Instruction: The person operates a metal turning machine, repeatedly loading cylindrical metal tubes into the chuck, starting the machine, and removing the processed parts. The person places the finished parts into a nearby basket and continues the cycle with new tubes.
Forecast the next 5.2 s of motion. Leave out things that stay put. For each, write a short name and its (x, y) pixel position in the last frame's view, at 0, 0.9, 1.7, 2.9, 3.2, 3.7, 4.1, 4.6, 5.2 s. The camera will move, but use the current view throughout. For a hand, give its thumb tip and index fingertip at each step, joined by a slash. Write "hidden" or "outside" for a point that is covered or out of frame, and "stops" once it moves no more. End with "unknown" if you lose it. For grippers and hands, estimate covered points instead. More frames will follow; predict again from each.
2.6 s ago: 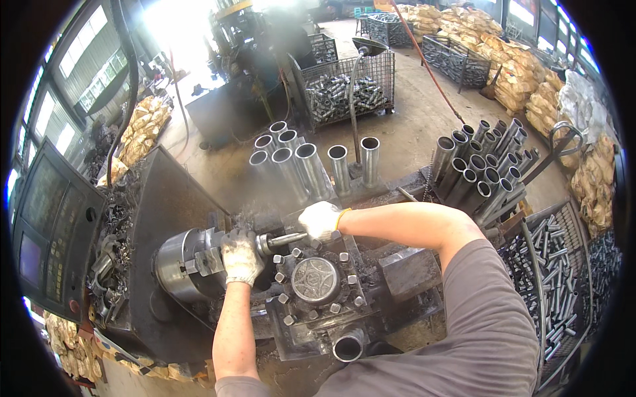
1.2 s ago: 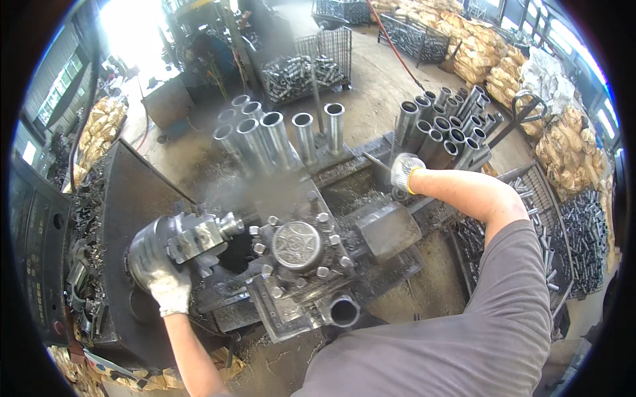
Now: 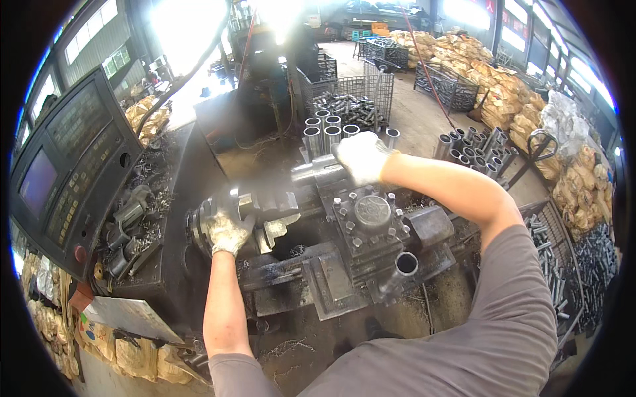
steel tube: (320, 171) (367, 316) (389, 278) stops
steel tube: (399, 273) (399, 273) (302, 334) (323, 184) (303, 209) (297, 204) stops
split steel clamping sleeve: (316, 175) (324, 318) (288, 333) (326, 188) (300, 213) hidden hidden hidden hidden
left hand: (251, 220)/(228, 190) (303, 306)/(315, 301) (262, 320)/(291, 313) (278, 310)/(278, 302) (254, 351)/(258, 348) (207, 364)/(217, 368) (202, 363)/(207, 362) (107, 236)/(88, 218) (332, 396)/(326, 396)
right hand: (353, 181)/(349, 165) (375, 334)/(368, 317) (383, 310)/(382, 300) (341, 174)/(331, 166) (322, 220)/(318, 208) (307, 219)/(299, 203) (344, 184)/(337, 164) (452, 246)/(448, 231) (396, 285)/(391, 260)

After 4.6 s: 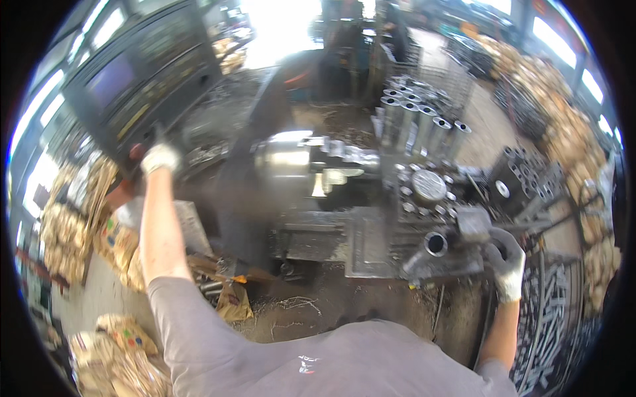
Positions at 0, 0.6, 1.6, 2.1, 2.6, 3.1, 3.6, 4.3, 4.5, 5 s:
steel tube: (425, 253) (424, 257) outside hidden hidden hidden hidden hidden hidden hidden
left hand: (174, 141)/(159, 121) (322, 357)/(317, 355) outside unknown
right hand: (489, 247)/(491, 232) (428, 267)/(432, 243) outside unknown

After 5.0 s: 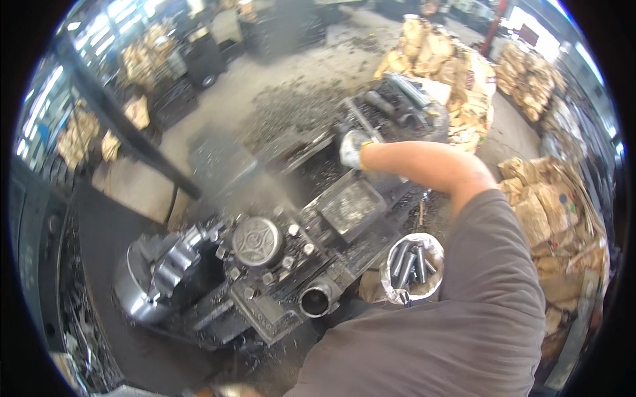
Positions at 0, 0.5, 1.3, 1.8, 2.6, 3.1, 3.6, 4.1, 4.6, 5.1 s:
steel tube: (321, 296) (321, 296) (321, 296) (321, 296) (321, 296) (321, 296) (289, 367) (228, 329) (158, 263) (199, 239)
steel tube: (207, 234) (207, 234) (193, 239) (222, 160) (273, 321) (419, 281) hidden hidden hidden hidden
steel plug gauge: (348, 151) hidden hidden hidden hidden hidden (356, 169) (356, 169) hidden hidden
split steel clamping sleeve: hidden hidden (192, 244) (234, 159) (277, 323) (268, 348) (283, 360) (236, 321) (170, 256) (201, 241)
steel lathe chuck: (154, 276) (154, 276) (154, 281) (147, 284) stops
left hand: (214, 352)/(220, 348) (219, 348)/(216, 349) (148, 272)/(119, 252) (144, 283)/(116, 262) (263, 319)/(264, 307) (242, 333)/(267, 324) (257, 340)/(279, 333) (205, 328)/(220, 306) (236, 274)/(230, 263) (221, 387)/(225, 381)
right hand: (359, 154)/(358, 152) (317, 150)/(316, 144) (218, 235)/(207, 233) (247, 177)/(236, 149) (293, 347)/(284, 322) (421, 302)/(423, 292) (292, 340)/(274, 322) (250, 335)/(255, 313) (200, 247)/(175, 220) (226, 243)/(220, 227)

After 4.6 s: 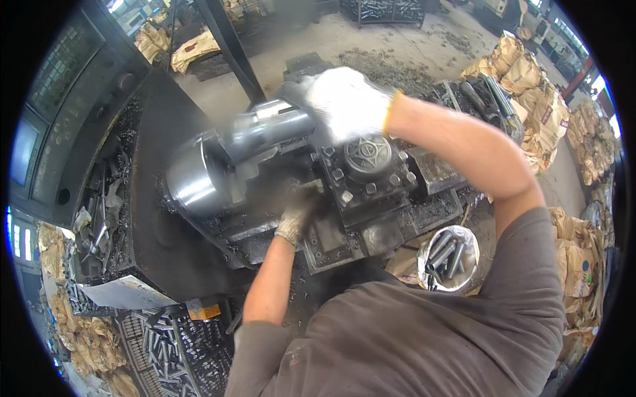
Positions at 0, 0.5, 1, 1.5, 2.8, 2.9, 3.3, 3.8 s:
steel tube: (273, 129) (292, 141) (277, 138) (280, 141) hidden hidden hidden hidden
split steel clamping sleeve: (275, 135) (288, 147) hidden hidden hidden hidden hidden hidden
white-lined sack of tubes: (446, 259) (446, 259) (446, 259) (446, 259) (433, 261) stops
left hand: (309, 190)/(304, 179) (227, 303)/(234, 299) (205, 320)/(215, 320) (158, 301)/(138, 297) (411, 240)/(408, 242) (407, 237)/(409, 239) (412, 238)/(411, 237) (420, 272)/(408, 262)
right hand: (315, 137)/(298, 104) (314, 156)/(311, 141) (299, 153)/(293, 141) (382, 117)/(377, 97) (439, 293)/(436, 292) (439, 290)/(436, 288) (441, 291)/(435, 290) (449, 285)/(449, 286)

